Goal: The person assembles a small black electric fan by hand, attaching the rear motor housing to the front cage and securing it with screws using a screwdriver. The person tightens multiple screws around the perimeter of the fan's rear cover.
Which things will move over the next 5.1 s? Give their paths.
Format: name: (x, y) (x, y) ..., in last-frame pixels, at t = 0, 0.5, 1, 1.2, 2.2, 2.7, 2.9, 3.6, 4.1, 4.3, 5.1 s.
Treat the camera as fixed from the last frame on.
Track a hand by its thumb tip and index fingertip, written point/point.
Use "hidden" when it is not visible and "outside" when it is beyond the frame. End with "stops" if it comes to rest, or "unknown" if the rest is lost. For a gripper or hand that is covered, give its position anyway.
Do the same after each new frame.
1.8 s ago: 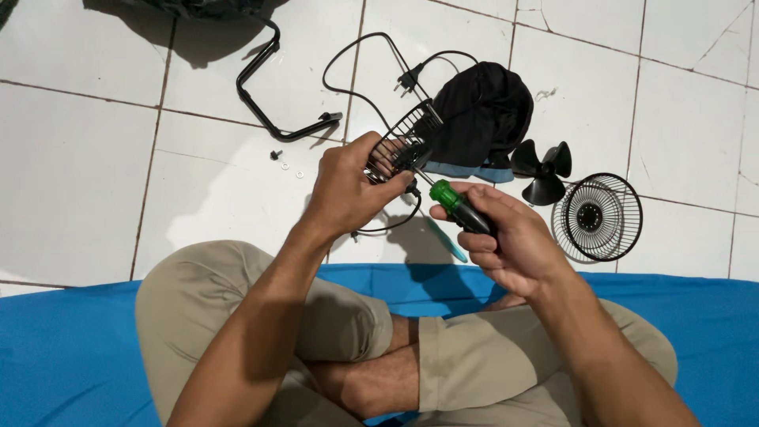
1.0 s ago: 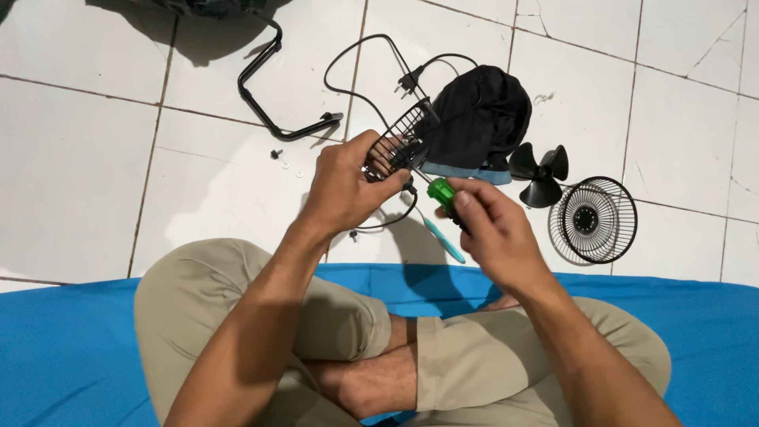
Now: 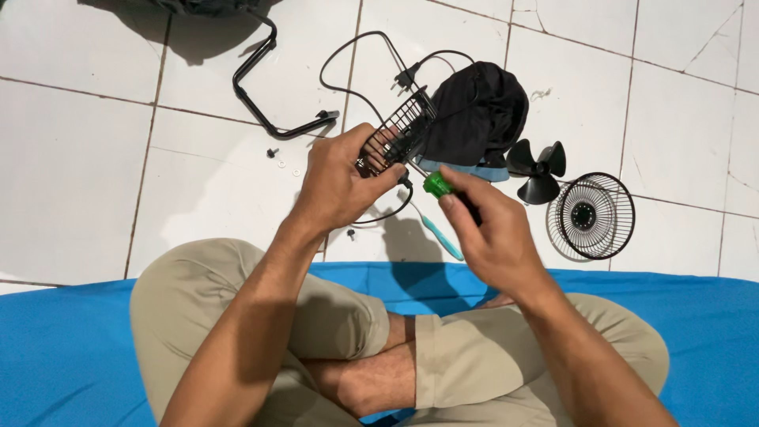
black fan cage with motor housing and cord: (396, 136) (400, 137) (396, 128) (398, 127) (392, 124) (367, 111) (367, 108) (376, 111) (378, 114) (379, 116) (371, 118)
green and black screwdriver: (442, 187) (444, 195) (444, 186) (442, 184) (453, 179) (429, 238) (413, 256) (406, 254) (403, 249) (402, 248) (443, 211)
left hand: (400, 169)/(389, 145) (405, 169)/(390, 148) (402, 163)/(389, 138) (402, 162)/(390, 137) (400, 155)/(387, 129) (335, 114)/(333, 113) (323, 106)/(331, 109) (330, 108)/(332, 111) (330, 106)/(335, 114) (329, 102)/(339, 110) (340, 119)/(345, 115)
right hand: (445, 202)/(445, 171) (458, 192)/(439, 185) (438, 202)/(444, 164) (437, 202)/(440, 164) (464, 179)/(446, 163) (421, 251)/(424, 237) (402, 266)/(406, 254) (396, 269)/(400, 256) (392, 267)/(402, 247) (394, 265)/(400, 251) (430, 222)/(436, 212)

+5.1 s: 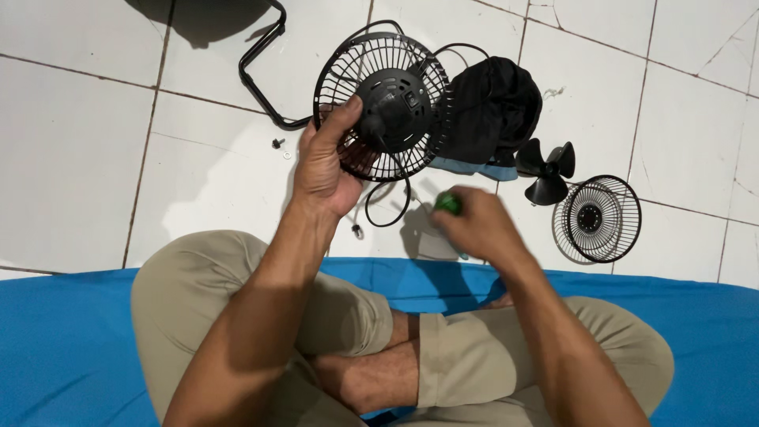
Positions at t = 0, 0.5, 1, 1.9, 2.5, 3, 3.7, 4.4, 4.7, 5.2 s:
black fan cage with motor housing and cord: (383, 107) (419, 128) (421, 171) (411, 113) (422, 125) (427, 128) (427, 133) (417, 129) (395, 113) (389, 112)
green and black screwdriver: (448, 204) (494, 180) (514, 165) (507, 185) (504, 181) (505, 178) (506, 178) (508, 171) (500, 164) (487, 164)
left hand: (352, 106)/(356, 102) (386, 133)/(384, 93) (405, 174)/(421, 137) (385, 153)/(396, 109) (399, 166)/(412, 123) (408, 175)/(419, 134) (411, 180)/(422, 139) (395, 160)/(406, 115) (389, 151)/(392, 106) (389, 151)/(390, 105)
right hand: (435, 215)/(441, 205) (488, 161)/(486, 164) (494, 157)/(491, 161) (464, 176)/(471, 172) (464, 175)/(471, 171) (466, 175)/(472, 175) (464, 180)/(473, 180) (464, 172)/(481, 163) (491, 185)/(511, 135) (486, 183)/(497, 149)

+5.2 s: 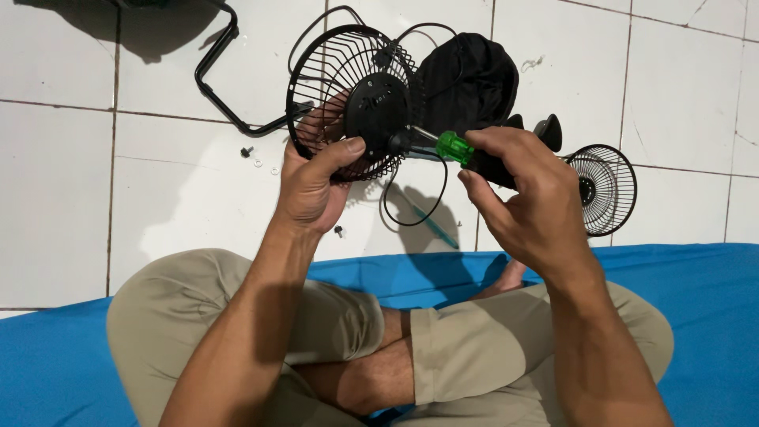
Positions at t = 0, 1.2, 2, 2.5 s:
left hand: (360, 147)/(357, 97) (360, 148)/(357, 98) (369, 157)/(368, 111) (370, 155)/(367, 109)
right hand: (464, 172)/(472, 136) (461, 180)/(464, 142) (474, 175)/(463, 157) (469, 178)/(454, 161)

